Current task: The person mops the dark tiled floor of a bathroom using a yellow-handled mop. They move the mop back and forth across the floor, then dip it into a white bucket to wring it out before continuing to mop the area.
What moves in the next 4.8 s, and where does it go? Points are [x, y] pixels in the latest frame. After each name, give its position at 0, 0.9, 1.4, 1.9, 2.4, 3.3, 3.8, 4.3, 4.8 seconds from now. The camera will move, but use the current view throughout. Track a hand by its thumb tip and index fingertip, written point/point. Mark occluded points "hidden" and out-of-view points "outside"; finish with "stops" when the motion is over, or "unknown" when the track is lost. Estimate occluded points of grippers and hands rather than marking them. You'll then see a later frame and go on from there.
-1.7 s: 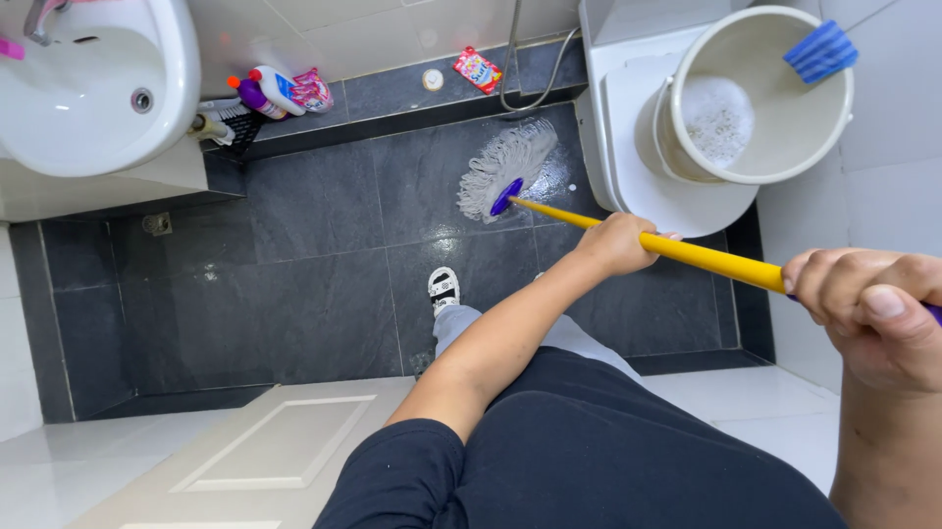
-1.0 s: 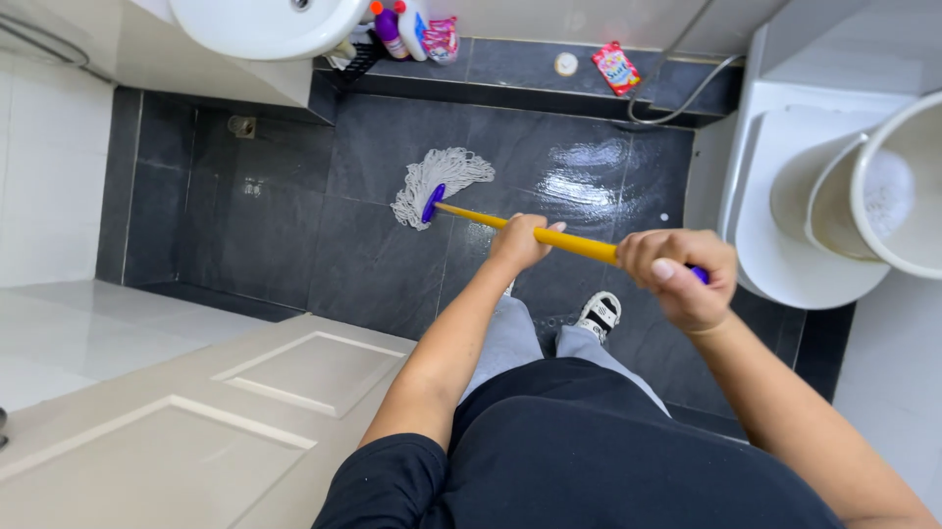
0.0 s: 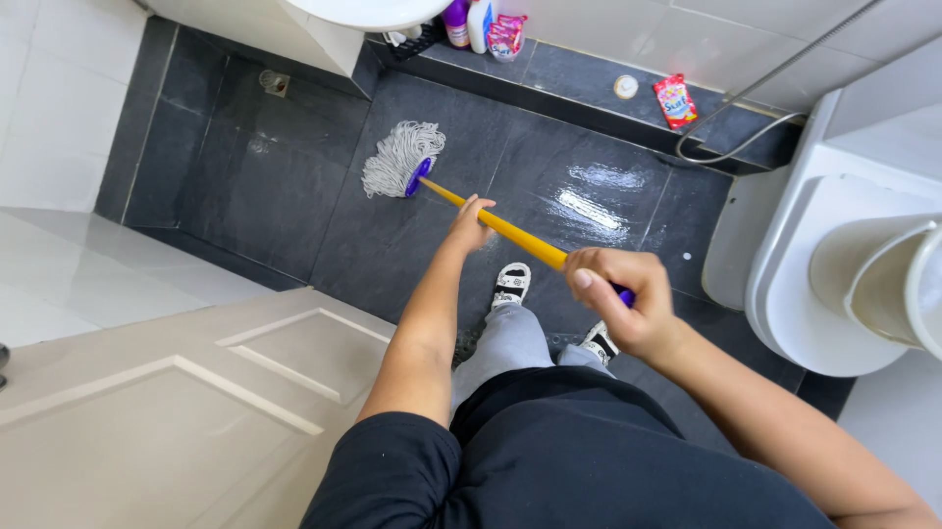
yellow-handled string mop: [459, 203] [618, 114] [802, 135] outside outside outside outside outside outside
left hand: [495, 227]/[492, 204] [628, 137]/[602, 157] [795, 152]/[786, 153] outside outside outside outside outside outside
right hand: [582, 274]/[603, 305] [684, 210]/[709, 177] [777, 158]/[801, 122] [859, 285]/[861, 271] outside outside outside outside outside

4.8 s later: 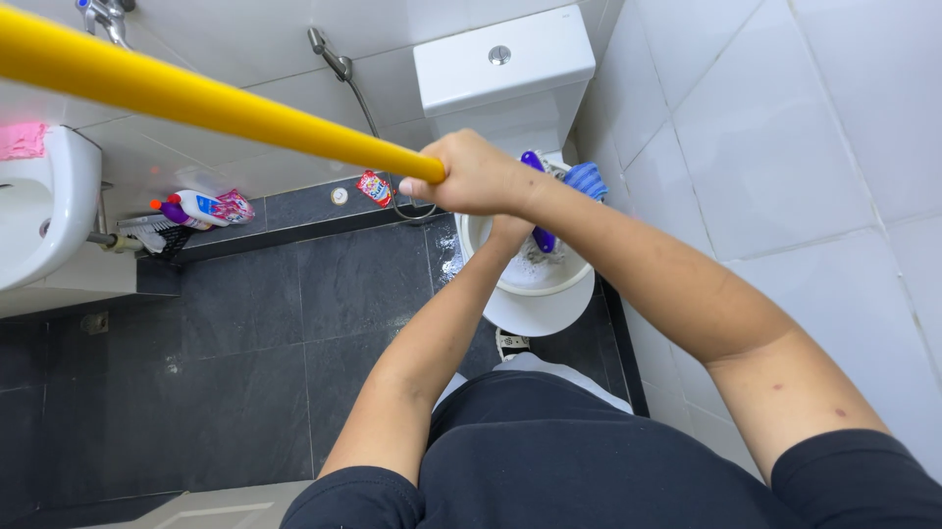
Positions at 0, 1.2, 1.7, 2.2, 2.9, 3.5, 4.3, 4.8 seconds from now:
yellow-handled string mop: [397, 160] [404, 279] [389, 253] [393, 270] [363, 288] [349, 261] [345, 278] [348, 287]
left hand: [548, 187]/[533, 172] [536, 195]/[524, 190] [516, 190]/[507, 192] [513, 213]/[503, 180] [511, 227]/[487, 194] [522, 245]/[514, 219] [510, 208]/[513, 200] [529, 220]/[530, 209]
right hand: [405, 194]/[428, 192] [529, 195]/[515, 203] [531, 201]/[522, 203] [533, 196]/[518, 202] [534, 198]/[519, 198] [533, 196]/[519, 199] [535, 190]/[523, 189] [538, 188]/[525, 189]

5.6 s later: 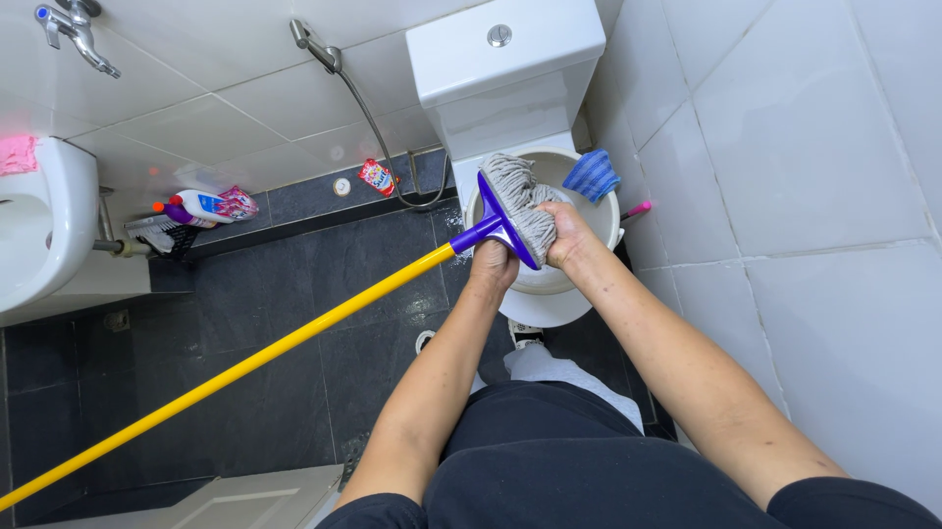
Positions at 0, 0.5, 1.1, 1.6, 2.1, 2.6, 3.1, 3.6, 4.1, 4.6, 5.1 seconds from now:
yellow-handled string mop: [336, 314] [344, 317] [349, 323] [372, 317] [451, 292] [461, 298] [462, 288] [455, 288] [450, 281] [444, 276] [453, 279]
left hand: [510, 214]/[514, 206] [513, 212]/[510, 196] [535, 224]/[531, 195] [555, 268]/[557, 218] [561, 274]/[555, 229] [559, 269]/[549, 221] [552, 260]/[525, 196] [542, 244]/[523, 194] [531, 223]/[524, 195] [513, 198]/[500, 182] [512, 202]/[505, 197]
right hand: [535, 206]/[519, 203] [537, 206]/[521, 203] [545, 212]/[534, 210] [555, 192]/[547, 201] [545, 189]/[524, 206] [562, 190]/[534, 195] [580, 176]/[542, 182] [562, 168]/[534, 184] [554, 187]/[542, 176] [536, 181]/[530, 179] [529, 204]/[537, 205]

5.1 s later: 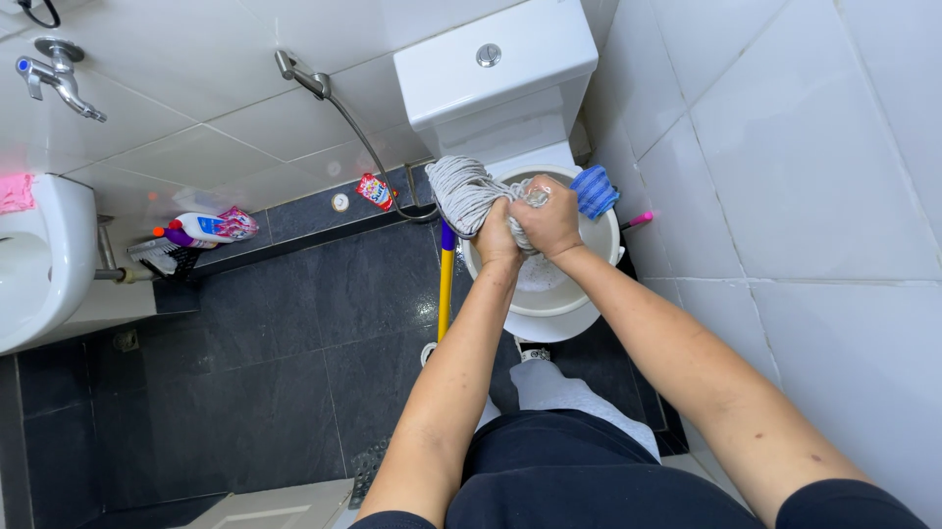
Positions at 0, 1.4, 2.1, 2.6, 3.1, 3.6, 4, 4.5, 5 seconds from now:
yellow-handled string mop: [446, 276] [440, 281] [438, 289] [447, 298] [439, 305] [407, 270] [380, 272] [382, 259] [408, 261]
left hand: [502, 196]/[495, 191] [529, 234]/[520, 216] [502, 220]/[497, 209] [526, 250]/[510, 227] [523, 272]/[515, 249] [529, 292]/[525, 261] [524, 292]/[505, 239] [521, 297]/[509, 238] [522, 305]/[522, 272]
right hand: [518, 198]/[526, 198] [530, 210]/[514, 216] [515, 222]/[521, 214] [541, 202]/[549, 176] [498, 240]/[473, 168] [514, 245]/[451, 176] [508, 241]/[471, 198] [507, 253]/[478, 179] [493, 239]/[485, 187]

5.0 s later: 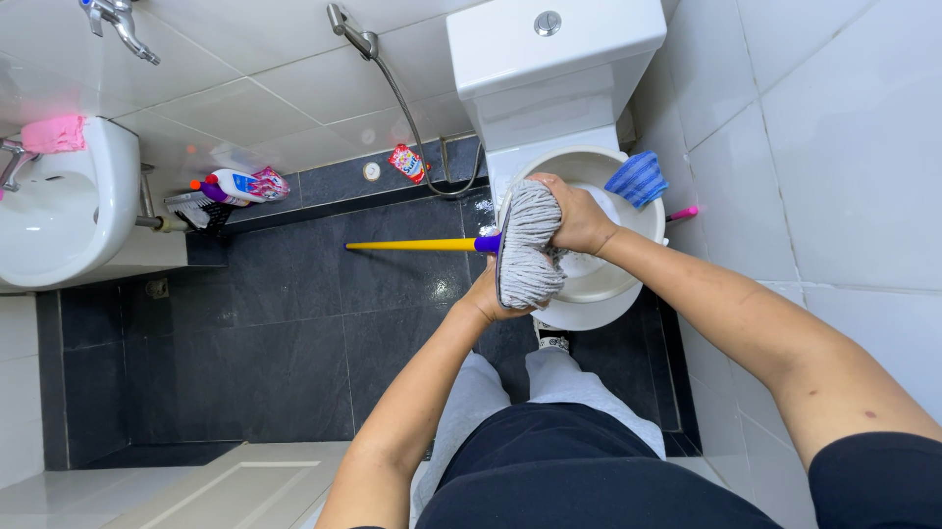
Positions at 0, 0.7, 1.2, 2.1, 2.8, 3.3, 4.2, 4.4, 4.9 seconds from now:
left hand: [547, 302]/[552, 268] [536, 297]/[523, 256] [507, 286]/[510, 255] [492, 277]/[494, 236] [485, 274]/[495, 249] [548, 269]/[532, 230] [502, 243]/[530, 218] [501, 245]/[532, 229] [514, 238]/[539, 211]
right hand: [528, 232]/[528, 178] [542, 219]/[525, 179] [527, 215]/[523, 170] [530, 236]/[517, 175] [524, 219]/[521, 177] [519, 225]/[512, 182] [511, 245]/[507, 192] [510, 250]/[502, 202] [517, 239]/[509, 188]

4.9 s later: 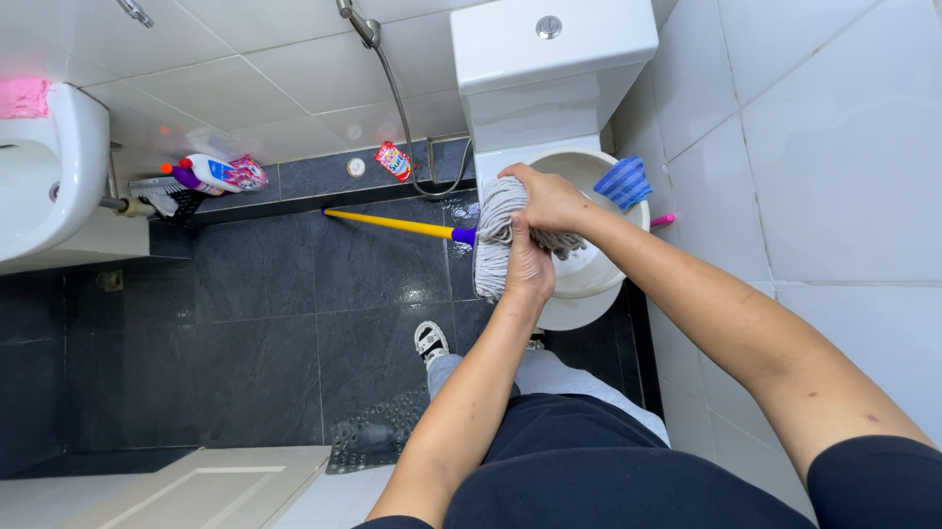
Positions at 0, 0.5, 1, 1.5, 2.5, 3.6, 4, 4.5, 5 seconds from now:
yellow-handled string mop: [419, 228] [422, 230] [425, 229] [436, 230] [439, 224] [438, 224] [431, 228] [423, 228] [423, 232]
left hand: [510, 221]/[532, 199] [481, 202]/[521, 185] [506, 205]/[522, 198] [532, 214]/[544, 203] [530, 199]/[546, 198] [530, 198]/[546, 195] [524, 203]/[536, 201] [526, 209]/[529, 205] [537, 217]/[525, 218]
right hand: [513, 222]/[505, 173] [522, 229]/[508, 201] [594, 196]/[566, 240] [559, 169]/[543, 194] [542, 212]/[547, 201] [542, 199]/[550, 198] [552, 192]/[545, 200] [510, 170]/[525, 154] [470, 207]/[490, 209]

